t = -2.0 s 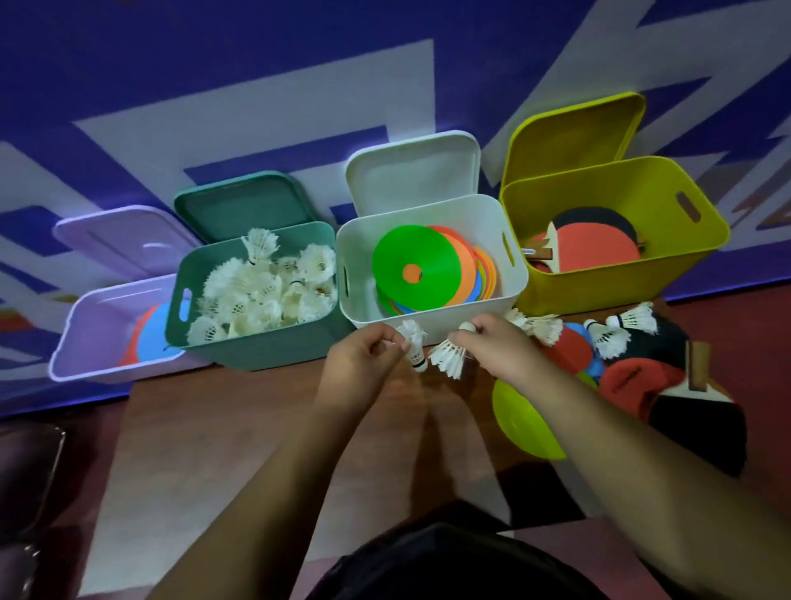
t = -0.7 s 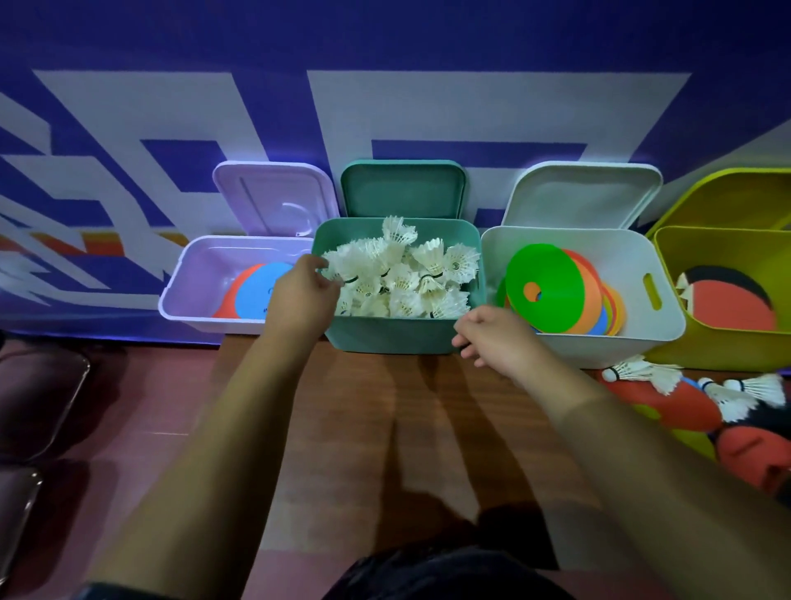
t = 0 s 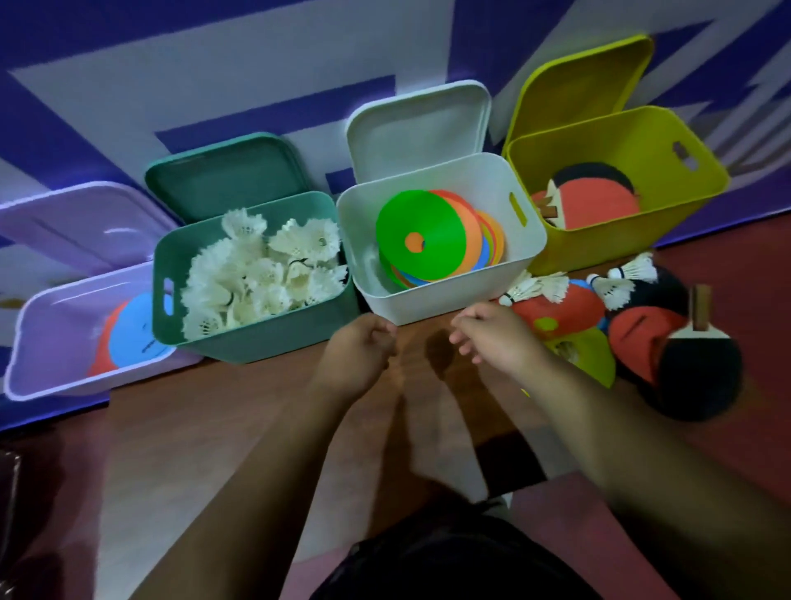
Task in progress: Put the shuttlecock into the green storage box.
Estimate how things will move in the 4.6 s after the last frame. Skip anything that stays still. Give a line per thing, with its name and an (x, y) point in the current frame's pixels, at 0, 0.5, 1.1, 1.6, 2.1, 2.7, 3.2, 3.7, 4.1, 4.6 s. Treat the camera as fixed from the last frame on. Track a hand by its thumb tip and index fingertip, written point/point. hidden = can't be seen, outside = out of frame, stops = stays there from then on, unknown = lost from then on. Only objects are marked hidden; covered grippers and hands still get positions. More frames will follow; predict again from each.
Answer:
white shuttlecock: (519, 289) (519, 289) (523, 279) (536, 291) (422, 313) (237, 320) (147, 224) (179, 255) stops
white shuttlecock: (551, 287) (551, 287) (549, 283) (570, 268) (450, 267) (284, 193) hidden hidden hidden hidden
left hand: (388, 339)/(394, 339) (523, 319)/(523, 329) (575, 295)/(544, 278) (555, 292)/(546, 292) (428, 312)/(423, 315) (206, 322)/(201, 333) (118, 240)/(121, 243) (165, 287)/(180, 273) (316, 278)/(328, 273) (538, 292)/(550, 294)
right hand: (461, 321)/(455, 327) (579, 313)/(569, 317) (563, 288)/(562, 297) (597, 267)/(583, 275) (475, 256)/(474, 266) (297, 190)/(302, 203) (292, 296)/(298, 310) (315, 292)/(311, 303) (401, 277)/(397, 291) (603, 278)/(596, 292)

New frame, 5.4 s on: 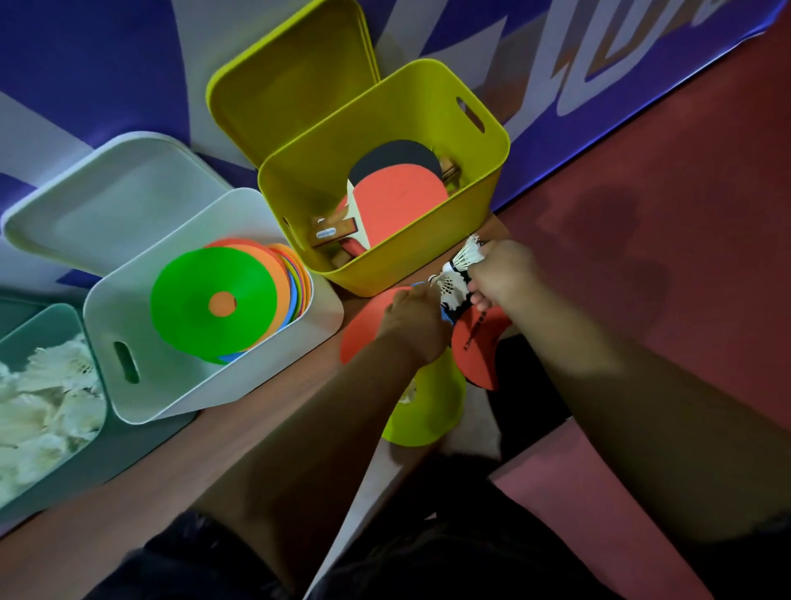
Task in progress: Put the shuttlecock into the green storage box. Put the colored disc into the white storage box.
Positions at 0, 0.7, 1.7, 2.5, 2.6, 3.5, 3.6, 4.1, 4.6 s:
white shuttlecock: (450, 288) (385, 302) outside outside (46, 324) stops
white shuttlecock: (466, 256) (417, 255) outside hidden hidden hidden hidden hidden hidden
red disc cone: (368, 327) (368, 327) (368, 327) (368, 327) (368, 327) (368, 327) (368, 327) (368, 327) (392, 335)
left hand: (447, 325)/(433, 304) (373, 318)/(371, 327) outside outside outside (63, 461)/(78, 459) (92, 457)/(108, 459) (305, 430)/(314, 434) (392, 391)/(390, 368)
right hand: (480, 274)/(476, 281) (419, 273)/(424, 280) outside (50, 416)/(61, 431) (64, 414)/(71, 429) (143, 428)/(143, 443) (182, 426)/(179, 446) (382, 396)/(375, 408) (505, 356)/(495, 371)

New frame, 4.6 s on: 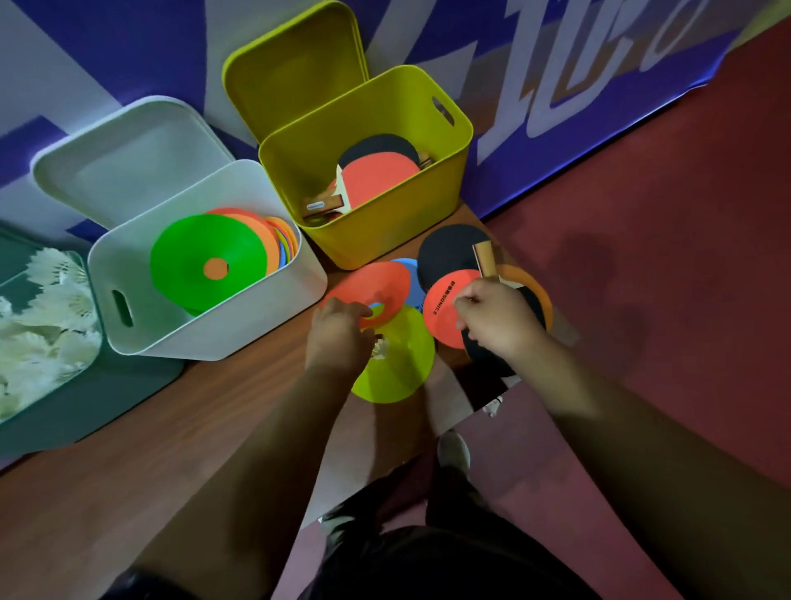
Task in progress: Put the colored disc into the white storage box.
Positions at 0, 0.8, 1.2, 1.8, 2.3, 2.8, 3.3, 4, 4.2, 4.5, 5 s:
red disc cone: (370, 294) (354, 307) (328, 328) (311, 312) (308, 323) (302, 331) (282, 308) (168, 268) stops
yellow disc cone: (392, 358) (392, 358) (382, 353) (361, 347) (364, 347) (366, 344) (360, 324) (283, 252) (261, 243) (211, 223) (226, 255)
left hand: (367, 340)/(366, 321) (330, 329)/(334, 325) (299, 341)/(302, 334) (270, 343)/(275, 333) (263, 354)/(268, 346) (253, 364)/(257, 356) (220, 353)/(224, 347) (184, 300)/(195, 304) (180, 304)/(182, 308) (134, 283)/(133, 293) (238, 366)/(245, 362)
right hand: (465, 301)/(456, 313) (381, 332)/(378, 339) (383, 355)/(377, 351) (366, 329)/(369, 343) (372, 333)/(366, 319) (363, 322)/(376, 321) (359, 297)/(364, 307) (252, 263)/(258, 276) (216, 262)/(227, 265) (301, 289)/(304, 299) (353, 352)/(346, 328)

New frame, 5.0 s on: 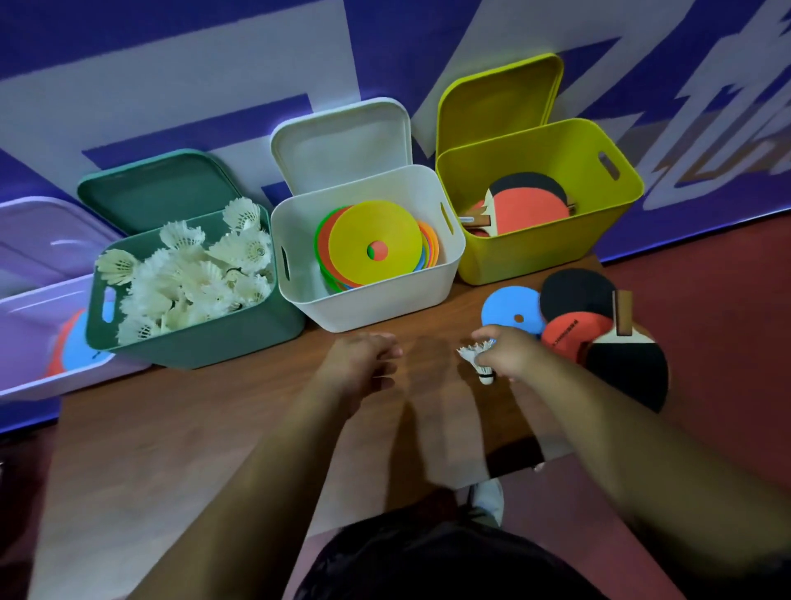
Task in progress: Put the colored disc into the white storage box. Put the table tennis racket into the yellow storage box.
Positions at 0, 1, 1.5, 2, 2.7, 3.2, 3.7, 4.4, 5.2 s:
white shuttlecock: (478, 360) (142, 250) hidden hidden hidden hidden hidden hidden hidden
black table tennis racket: (627, 369) (627, 369) (627, 369) (627, 369) (627, 369) (624, 379) (595, 291) (510, 199) (520, 203)
flat red disc: (572, 335) (572, 335) (572, 335) (572, 335) (572, 335) (573, 340) (525, 309) (460, 319) (446, 307)
left hand: (394, 340)/(397, 339) (203, 418)/(213, 415) (170, 398)/(181, 395) (376, 332)/(383, 335) (537, 343)/(538, 339) (568, 341)/(559, 353) (528, 296)/(534, 293) (446, 309)/(454, 308) (422, 284)/(433, 293)
right hand: (478, 359)/(471, 336) (165, 247)/(162, 251) (190, 296)/(188, 306) (444, 312)/(441, 323) (631, 325)/(635, 325) (621, 325)/(627, 328) (644, 227)/(646, 255) (578, 188)/(566, 183) (520, 213)/(502, 207)

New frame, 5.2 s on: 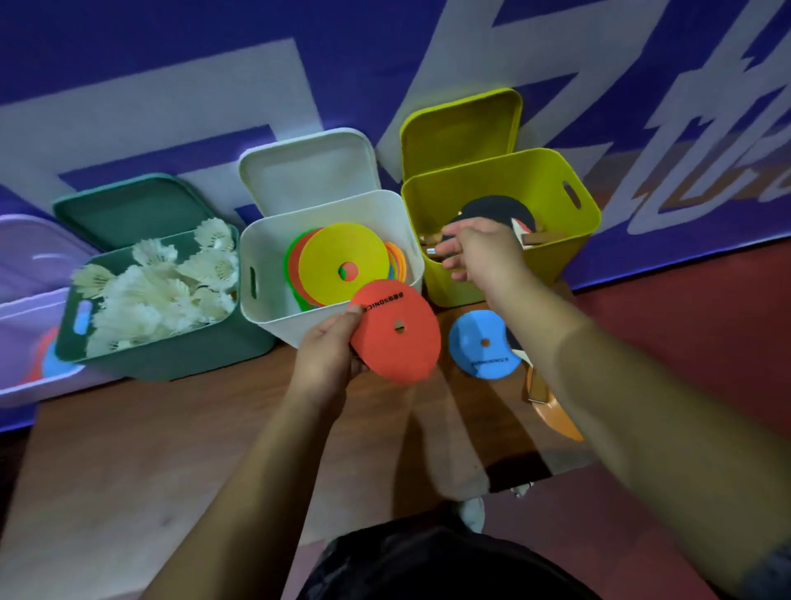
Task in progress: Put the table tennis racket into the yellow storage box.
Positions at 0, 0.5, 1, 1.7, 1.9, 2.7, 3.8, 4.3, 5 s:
black table tennis racket: (519, 346) (519, 346) (519, 346) (519, 346) (519, 346) (540, 329) (525, 280) (475, 196) (480, 215)
flat red disc: (395, 330) (115, 366) outside (34, 344) stops
flat blue disc: (484, 344) (484, 344) (484, 344) (484, 344) (484, 344) (481, 341) (450, 332) (385, 319) (272, 309)
left hand: (362, 309)/(373, 317) (60, 383)/(56, 397) outside (213, 361)/(224, 359) (291, 352)/(298, 352) (460, 352)/(464, 353) (436, 308)/(439, 317) (358, 300)/(361, 306) (197, 308)/(201, 311)
right hand: (463, 240)/(445, 235) (221, 281)/(196, 284) (163, 295)/(141, 295) (284, 304)/(270, 302) (370, 319)/(357, 316) (545, 385)/(569, 394) (604, 212)/(604, 248) (528, 182)/(523, 202) (304, 267)/(294, 273)

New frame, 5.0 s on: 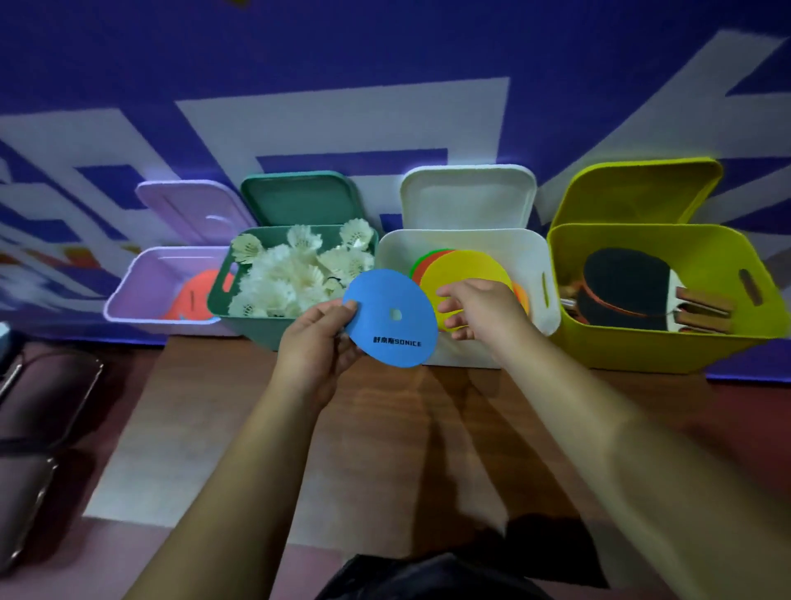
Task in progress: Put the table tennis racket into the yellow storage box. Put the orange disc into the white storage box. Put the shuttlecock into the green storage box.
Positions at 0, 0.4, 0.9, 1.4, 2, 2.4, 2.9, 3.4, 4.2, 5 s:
flat blue disc: (392, 318) (230, 271) (190, 300) (190, 300) (190, 300) (190, 300) (190, 300) (190, 300) hidden hidden
orange disc cone: (705, 504) (705, 504) (705, 504) (705, 504) (705, 504) (697, 505) (638, 401) (481, 270) (472, 305) hidden
left hand: (353, 308)/(354, 311) (163, 276)/(161, 276) (188, 329)/(196, 324) (335, 344)/(338, 350) (545, 432)/(544, 444) (604, 453)/(605, 471) (603, 368)/(614, 358) (438, 280)/(443, 298) (556, 434)/(566, 447) outside
right hand: (449, 293)/(438, 296) (335, 298)/(322, 305) (316, 287)/(302, 291) (414, 325)/(404, 326) (651, 461)/(645, 455) (701, 526)/(710, 495) (683, 384)/(685, 410) (599, 347)/(580, 356) (657, 502)/(643, 496) outside

